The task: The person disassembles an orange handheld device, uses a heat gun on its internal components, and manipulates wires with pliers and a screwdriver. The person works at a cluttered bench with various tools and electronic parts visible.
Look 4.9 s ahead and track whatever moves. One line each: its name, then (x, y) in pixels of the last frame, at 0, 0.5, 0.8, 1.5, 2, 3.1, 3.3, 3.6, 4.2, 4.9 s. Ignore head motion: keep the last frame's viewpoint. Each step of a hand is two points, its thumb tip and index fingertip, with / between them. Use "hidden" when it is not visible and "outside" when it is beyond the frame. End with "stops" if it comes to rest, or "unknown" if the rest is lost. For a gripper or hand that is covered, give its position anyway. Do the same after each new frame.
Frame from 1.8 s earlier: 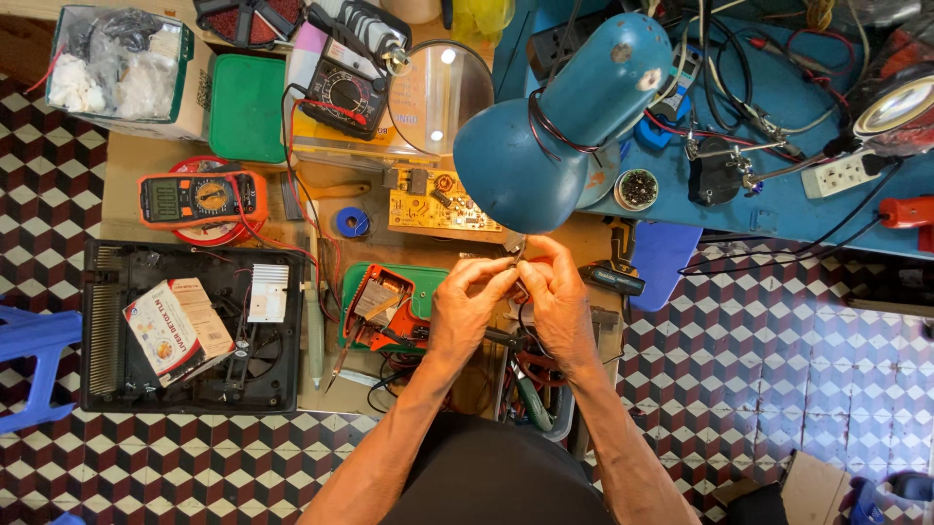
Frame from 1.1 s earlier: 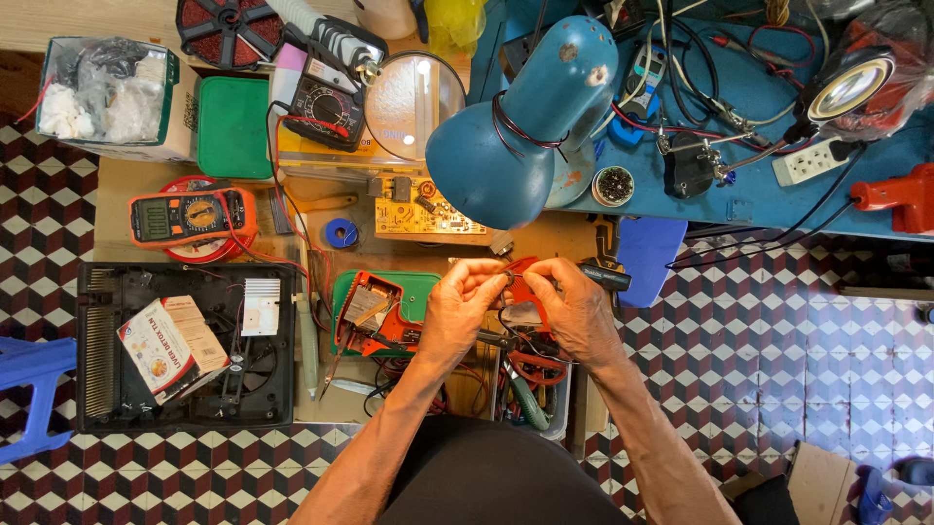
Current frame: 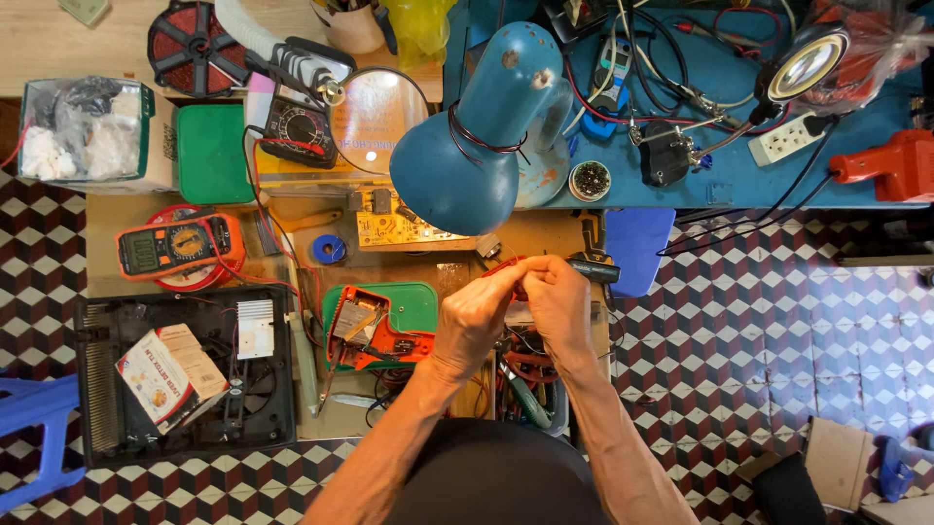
thin black electrical cord: (518, 277) (512, 276) (520, 296) (498, 271) (504, 272) (501, 269) (499, 271) (498, 278) (533, 308) (451, 314)
green-handled utility knife: (525, 397) (525, 397) (525, 397) (525, 397) (525, 397) (525, 397) (525, 397) (525, 397) (525, 397) (514, 372)
left hand: (506, 287)/(518, 262) (503, 283)/(504, 275) (493, 270)/(509, 273) (486, 274)/(495, 269) (491, 274)/(503, 274) (488, 277)/(493, 270) (488, 277)/(493, 275) (489, 282)/(496, 281) (505, 329)/(517, 332) (446, 285)/(459, 273)
right hand: (527, 275)/(519, 266) (531, 274)/(530, 258) (539, 270)/(544, 255) (533, 268)/(527, 247) (518, 268)/(513, 269) (517, 264)/(513, 266) (515, 266)/(512, 269) (513, 267)/(506, 265) (573, 275)/(570, 264) (529, 364)/(538, 359)

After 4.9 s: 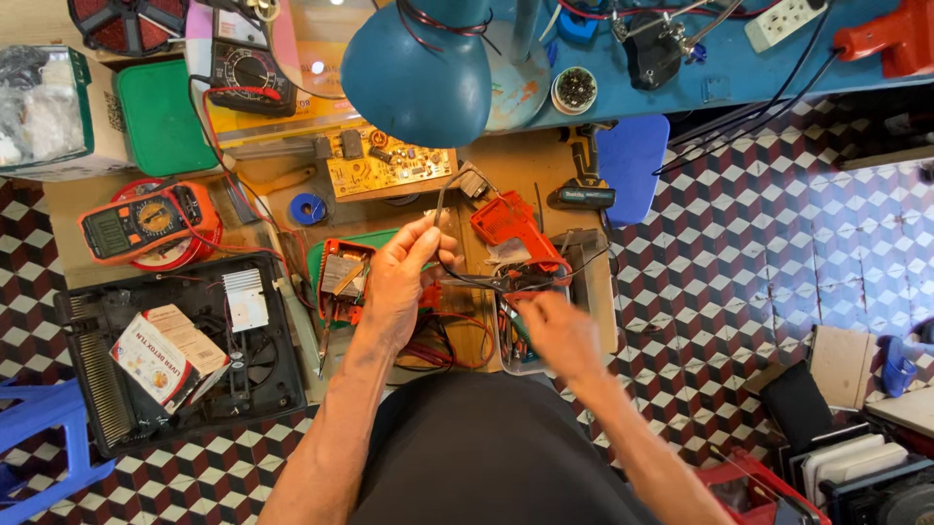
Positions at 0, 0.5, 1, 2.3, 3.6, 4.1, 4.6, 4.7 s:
thin black electrical cord: (442, 262) (462, 277) (461, 264) (455, 227) (476, 244) (463, 233) stops
green-handled utility knife: (515, 319) (548, 364) (482, 268) (502, 234) hidden hidden hidden hidden
left hand: (433, 232)/(446, 219) (453, 254)/(457, 233) (463, 249)/(477, 233) (447, 235)/(455, 218) (468, 243)/(472, 224) (454, 241)/(459, 228) stops
right hand: (530, 309)/(538, 303) (557, 378)/(561, 359) (478, 270)/(483, 216) (502, 231)/(502, 198) (490, 236)/(482, 215) (471, 257)/(475, 223) (464, 258)/(470, 221) (463, 258)/(469, 221)

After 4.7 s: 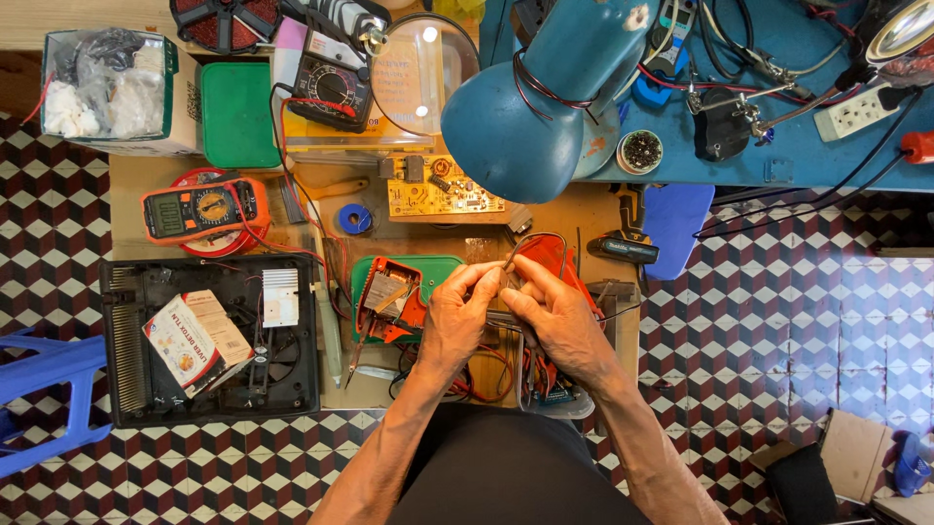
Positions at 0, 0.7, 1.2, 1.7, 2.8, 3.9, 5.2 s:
thin black electrical cord: (506, 271) (503, 272) (504, 273) (503, 276) (507, 276) (496, 304) (487, 299)
green-handled utility knife: hidden hidden hidden (542, 285) (539, 286) (541, 378) (541, 378)
red-handled scissors: (553, 346) (553, 346) (553, 346) (553, 346) (553, 346) (553, 346) (532, 365)
left hand: (495, 274)/(502, 264) (495, 276)/(498, 264) (495, 278)/(496, 264) (492, 280)/(503, 274) (493, 286)/(503, 281) (498, 280)/(506, 259) (480, 307)/(488, 303)
right hand: (508, 294)/(515, 256) (509, 288)/(510, 260) (507, 284)/(515, 250) (518, 288)/(512, 244) (510, 277)/(510, 263) (565, 351)/(569, 327) (523, 371)/(526, 378)

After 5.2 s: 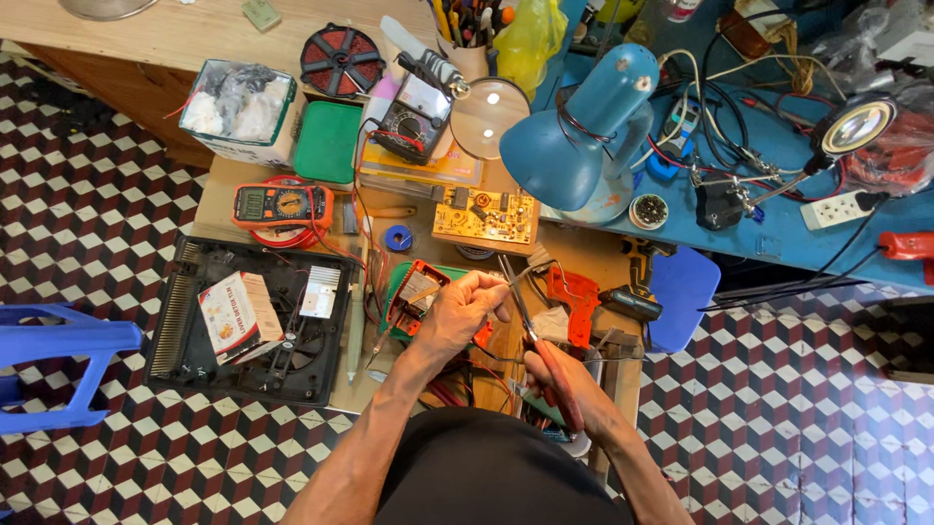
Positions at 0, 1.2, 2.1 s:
left hand: (500, 291)/(507, 294) (518, 294)/(524, 303) (515, 283)/(524, 285)
right hand: (528, 356)/(530, 371) (551, 335)/(521, 362) (530, 352)/(536, 376)

